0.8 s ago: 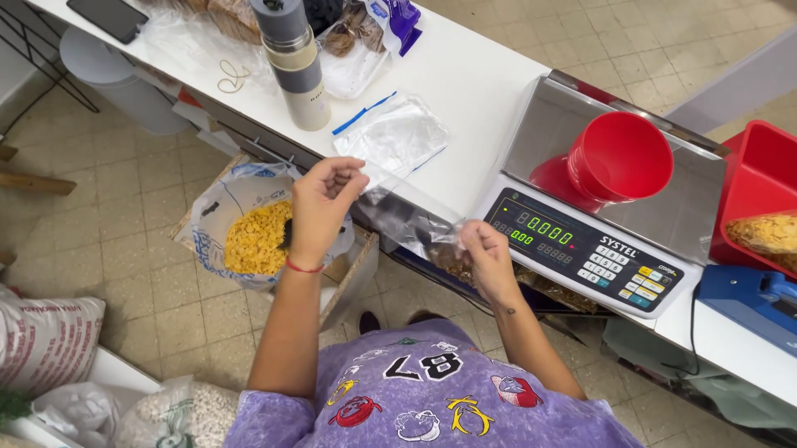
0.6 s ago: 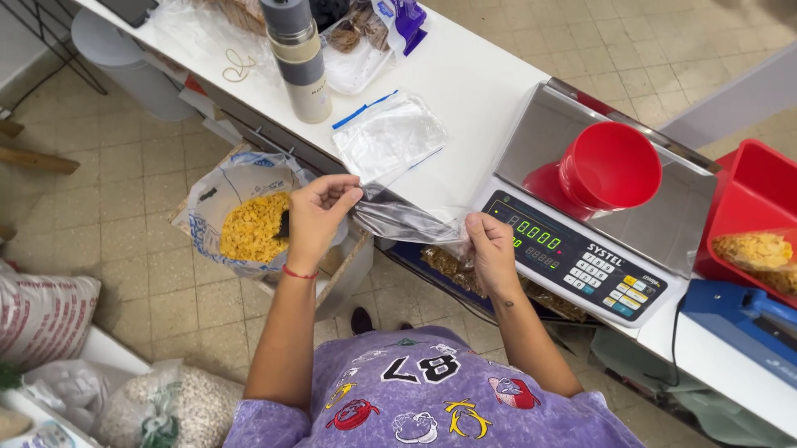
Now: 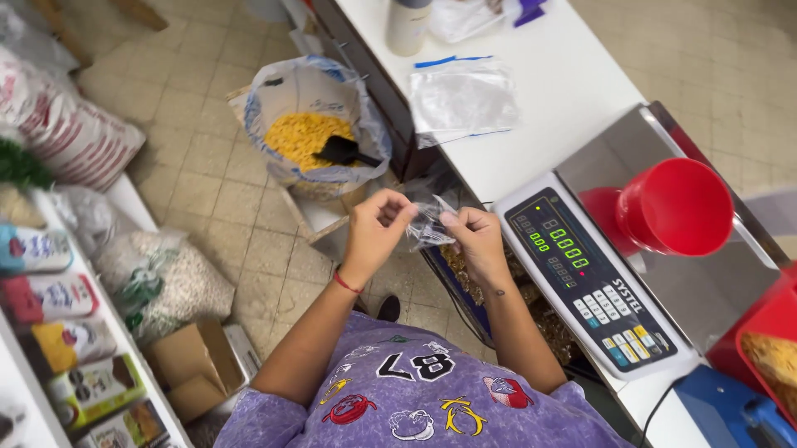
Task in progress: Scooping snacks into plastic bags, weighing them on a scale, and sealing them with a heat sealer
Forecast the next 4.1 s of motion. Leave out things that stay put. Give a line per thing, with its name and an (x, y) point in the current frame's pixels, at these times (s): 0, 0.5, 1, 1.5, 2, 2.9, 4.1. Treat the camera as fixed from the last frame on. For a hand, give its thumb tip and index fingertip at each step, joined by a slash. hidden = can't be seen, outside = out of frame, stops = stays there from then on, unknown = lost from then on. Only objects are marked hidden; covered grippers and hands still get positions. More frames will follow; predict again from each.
clear plastic bag: (430, 214) (400, 213) (382, 197) (318, 206) (284, 212) (349, 215) (337, 207)
left hand: (415, 206)/(411, 207) (378, 211)/(384, 209) (368, 213)/(369, 210) (306, 212)/(313, 203) (288, 200)/(285, 215) (350, 186)/(349, 184) (337, 175)/(346, 191)
right hand: (440, 215)/(455, 238) (410, 228)/(415, 218) (350, 257)/(353, 233) (296, 236)/(301, 234) (290, 203)/(296, 222) (377, 241)/(371, 242) (361, 210)/(349, 213)

